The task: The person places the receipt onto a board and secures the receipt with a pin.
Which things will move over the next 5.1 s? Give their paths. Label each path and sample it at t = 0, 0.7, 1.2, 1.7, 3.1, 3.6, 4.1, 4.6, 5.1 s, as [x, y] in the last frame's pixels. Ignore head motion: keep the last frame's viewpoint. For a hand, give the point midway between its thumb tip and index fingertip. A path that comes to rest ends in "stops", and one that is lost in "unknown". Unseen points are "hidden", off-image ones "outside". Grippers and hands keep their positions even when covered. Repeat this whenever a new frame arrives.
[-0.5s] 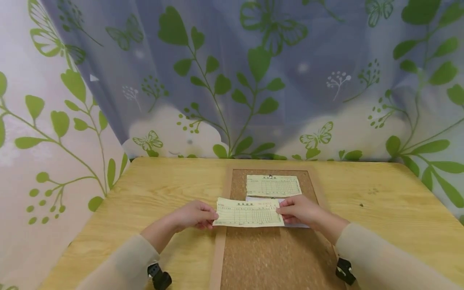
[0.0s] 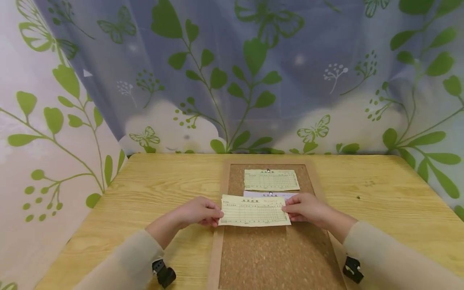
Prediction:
yellow paper receipt: [254, 211] [264, 215] [269, 220] [272, 223] [277, 233] stops
left hand: [223, 215] [230, 220] [233, 225] [237, 227] [241, 238] [242, 238] [241, 236] [262, 245] [261, 253]
right hand: [279, 206] [287, 211] [293, 214] [295, 218] [302, 227] [304, 229] [304, 228] [298, 225] [296, 244]

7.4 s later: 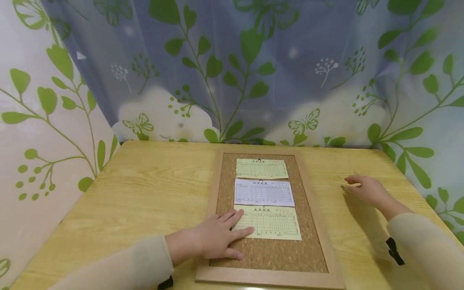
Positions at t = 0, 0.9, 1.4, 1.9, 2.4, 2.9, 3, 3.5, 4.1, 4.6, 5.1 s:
small metal pin: [342, 187] [342, 187] [342, 187] [342, 187] [342, 187] [337, 186] [337, 185] [336, 186] [336, 188] [329, 186] [324, 190]
right hand: [339, 182] [337, 181] [335, 182] [335, 183] [332, 181] [331, 183] [330, 183] [330, 184] [331, 187] [324, 184] [319, 187]

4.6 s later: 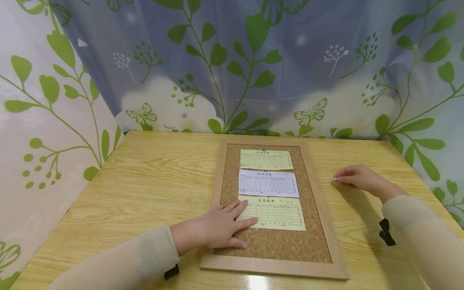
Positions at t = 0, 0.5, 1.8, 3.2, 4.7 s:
small metal pin: [335, 179] [329, 182] [304, 191] [284, 197] [269, 196]
right hand: [329, 177] [324, 180] [301, 189] [281, 194] [267, 193]

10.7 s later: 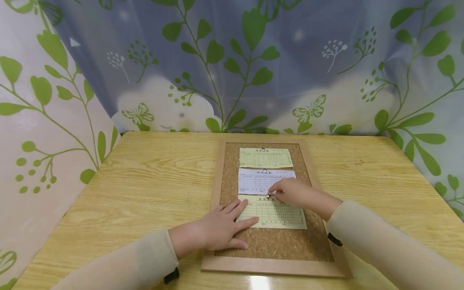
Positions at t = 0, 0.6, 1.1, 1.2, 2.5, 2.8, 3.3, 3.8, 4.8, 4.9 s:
right hand: [269, 193] [271, 200] stops

